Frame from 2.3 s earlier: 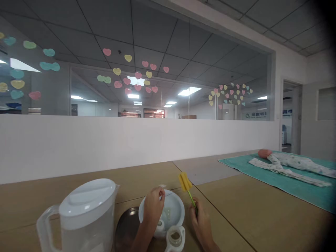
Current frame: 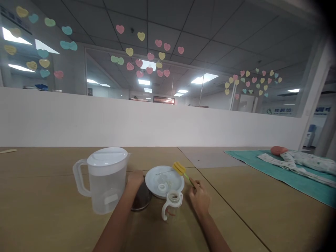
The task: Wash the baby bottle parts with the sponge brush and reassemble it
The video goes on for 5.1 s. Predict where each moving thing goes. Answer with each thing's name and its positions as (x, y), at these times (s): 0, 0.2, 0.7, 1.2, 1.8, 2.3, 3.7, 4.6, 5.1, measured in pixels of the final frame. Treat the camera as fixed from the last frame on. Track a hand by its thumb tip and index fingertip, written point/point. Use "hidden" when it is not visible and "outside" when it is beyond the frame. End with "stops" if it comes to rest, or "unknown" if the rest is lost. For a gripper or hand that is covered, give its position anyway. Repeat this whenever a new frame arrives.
yellow sponge brush with green handle: (185, 174) (185, 173) (183, 173) (179, 178) (175, 175) (180, 173) stops
clear dome bottle cap: (163, 179) (163, 179) (163, 176) (168, 163) (155, 161) hidden hidden hidden hidden
clear silicone nipple: (171, 185) (171, 185) (171, 185) hidden hidden hidden (164, 161) hidden hidden
left hand: (150, 171)/(149, 173) (155, 174)/(155, 173) (161, 181)/(166, 174) (170, 162)/(171, 157) (150, 165)/(157, 158) (140, 176)/(143, 174) (159, 159)/(160, 155) unknown
right hand: (195, 187)/(190, 178) (194, 187)/(190, 178) (191, 186)/(187, 180) (188, 188)/(187, 189) (185, 186)/(186, 187) (189, 184)/(189, 185) (189, 186)/(189, 187) (193, 187)/(192, 190) (191, 187)/(190, 189)

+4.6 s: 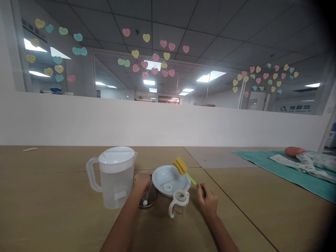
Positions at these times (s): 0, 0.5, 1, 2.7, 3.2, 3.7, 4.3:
yellow sponge brush with green handle: (187, 174) (186, 174) (188, 171) (184, 178) (184, 178) (188, 175) (196, 174)
clear baby bottle with white handles: (180, 203) (180, 203) (180, 203) (180, 203) (180, 203) (182, 205) (171, 160)
white bottle screw ring: (167, 188) (167, 188) (177, 166) (144, 193) stops
right hand: (199, 186)/(198, 190) (198, 186)/(197, 189) (200, 183)/(198, 187) (200, 185)/(199, 191) (200, 185)/(198, 190) (203, 184)/(200, 189) (206, 182)/(204, 191)

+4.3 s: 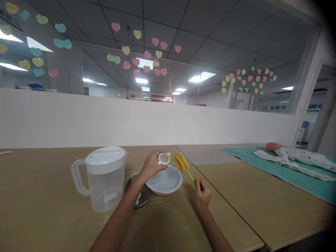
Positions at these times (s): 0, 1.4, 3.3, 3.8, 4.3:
yellow sponge brush with green handle: (187, 172) (190, 169) (182, 175) stops
clear baby bottle with white handles: (163, 160) (159, 158) (178, 198) stops
left hand: (167, 166)/(166, 153) (157, 162)/(170, 158) (169, 173)/(175, 175) (155, 174)/(157, 174) (142, 190)/(143, 188)
right hand: (197, 179)/(195, 188) (201, 178)/(199, 182) (188, 178)/(185, 180) (198, 174)/(195, 175) (199, 175)/(197, 177)

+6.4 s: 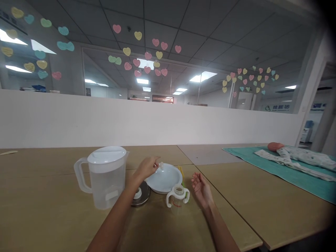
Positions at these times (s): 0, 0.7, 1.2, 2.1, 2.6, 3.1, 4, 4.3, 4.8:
bottle straw with white weight and disc: (161, 167) (163, 174) (161, 175) (172, 176) (178, 179) (181, 179) (179, 179) (176, 177) (174, 177)
left hand: (155, 167)/(161, 158) (163, 169)/(166, 170) (161, 169)/(164, 168) (171, 175)/(175, 174) (176, 177)/(180, 176) (178, 177)/(183, 176) (177, 177)/(180, 177) (174, 175)/(177, 175) (172, 175)/(176, 175)
right hand: (198, 173)/(196, 174) (194, 175)/(192, 175) (191, 175)/(188, 176) (190, 176)/(187, 176) (188, 177)/(182, 176) (191, 176)/(188, 176) (193, 176)/(193, 177) (197, 176)/(197, 176) (198, 176)/(199, 177)

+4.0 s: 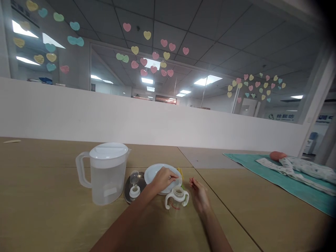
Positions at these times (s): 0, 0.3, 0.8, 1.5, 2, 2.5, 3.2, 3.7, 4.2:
bottle straw with white weight and disc: (178, 181) (175, 179) (174, 178) (162, 174) (163, 182) (167, 160) (181, 174) (175, 200) (175, 200)
left hand: (176, 179)/(180, 179) (173, 176)/(177, 177) (172, 176)/(175, 176) (162, 172)/(165, 175) (162, 183)/(164, 184) (169, 157)/(170, 157) (182, 172)/(184, 172) (153, 178)/(156, 175) unknown
right hand: (193, 179)/(192, 180) (196, 179)/(196, 179) (198, 179)/(199, 180) (201, 177)/(200, 178) (190, 178)/(188, 179) (185, 180)/(183, 183) (186, 181)/(184, 183) (183, 182)/(181, 185) (186, 182)/(183, 182)

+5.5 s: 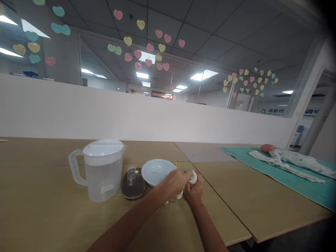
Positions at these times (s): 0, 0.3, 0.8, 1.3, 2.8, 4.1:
white bottle screw ring: (193, 177) (195, 178) (196, 178) (185, 182) (174, 186) (172, 187)
clear silicone nipple: hidden hidden hidden (189, 178) (175, 181) (175, 181)
left hand: (184, 182)/(188, 181) (188, 184)/(190, 184) (186, 184)/(188, 184) (178, 177)/(178, 180) (169, 200)/(174, 182) (167, 199)/(171, 185)
right hand: (187, 179)/(194, 171) (188, 181)/(196, 173) (186, 180)/(194, 173) (183, 185)/(184, 179) (178, 186)/(176, 179) (181, 187)/(176, 182)

